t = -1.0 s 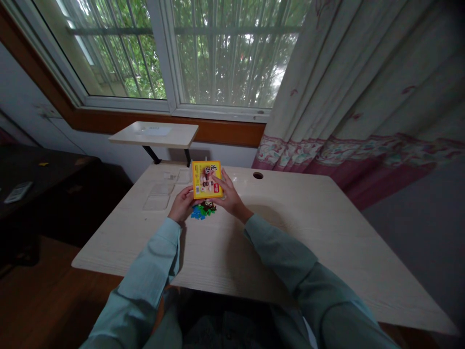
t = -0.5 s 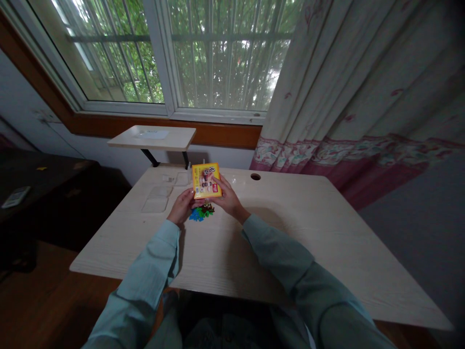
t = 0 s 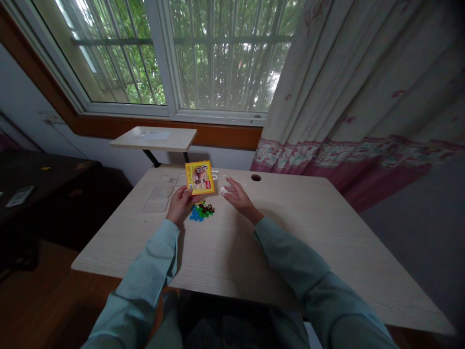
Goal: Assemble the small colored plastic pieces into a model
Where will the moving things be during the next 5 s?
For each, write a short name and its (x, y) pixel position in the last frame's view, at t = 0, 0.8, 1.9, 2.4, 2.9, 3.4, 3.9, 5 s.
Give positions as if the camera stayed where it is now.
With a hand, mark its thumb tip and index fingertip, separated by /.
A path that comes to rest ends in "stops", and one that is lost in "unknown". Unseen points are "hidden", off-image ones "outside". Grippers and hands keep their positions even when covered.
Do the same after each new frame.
small yellow box: (200, 177) (165, 178) (223, 175) (217, 175) (212, 175) stops
left hand: (193, 190)/(193, 187) (152, 188)/(154, 188) (200, 197)/(201, 191) (197, 199)/(199, 195) (193, 197)/(197, 195) (199, 204)/(199, 200) (200, 208)/(202, 205) (196, 211)/(204, 207)
right hand: (224, 196)/(226, 179) (231, 200)/(230, 189) (230, 178)/(231, 176) unknown

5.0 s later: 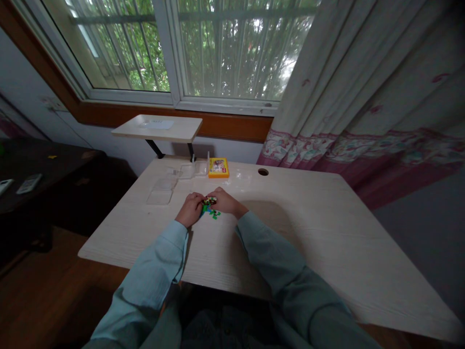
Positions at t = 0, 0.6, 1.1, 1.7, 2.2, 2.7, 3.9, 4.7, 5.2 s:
pile of small colored plastic pieces: (209, 207) (207, 209) (207, 207) (208, 208) (207, 209) (207, 208) (206, 209) (214, 210) (220, 211)
left hand: (200, 204)/(208, 200) (201, 204)/(207, 199) (197, 199)/(200, 196) (206, 206)/(209, 200) (205, 201)/(207, 198) (202, 209)/(202, 198) (196, 205)/(200, 199) (220, 219)/(221, 201) (226, 216)/(228, 209)
right hand: (211, 208)/(207, 201) (213, 204)/(209, 201) (214, 200)/(208, 198) (215, 207)/(211, 201) (213, 204)/(209, 200) (214, 213)/(211, 198) (214, 196)/(208, 195) (230, 206)/(224, 202) (254, 206)/(250, 204)

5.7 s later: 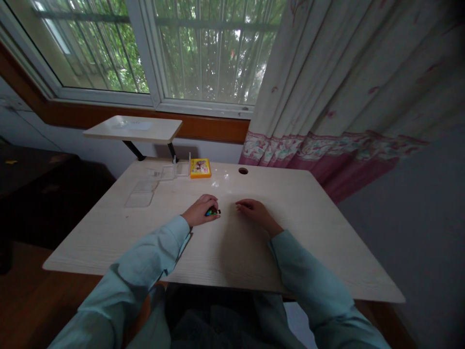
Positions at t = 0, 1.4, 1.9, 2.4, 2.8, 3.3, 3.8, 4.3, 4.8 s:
pile of small colored plastic pieces: (211, 211) (178, 202) (178, 202) (177, 200) (181, 200) (182, 199) (179, 200) (175, 201) (175, 201)
left hand: (219, 218)/(218, 210) (184, 206)/(186, 197) (185, 209)/(185, 192) (185, 206)/(185, 193) (188, 204)/(190, 195) (190, 200)/(191, 195) (193, 197)/(195, 193) (227, 223)/(225, 206) (227, 223)/(225, 207)

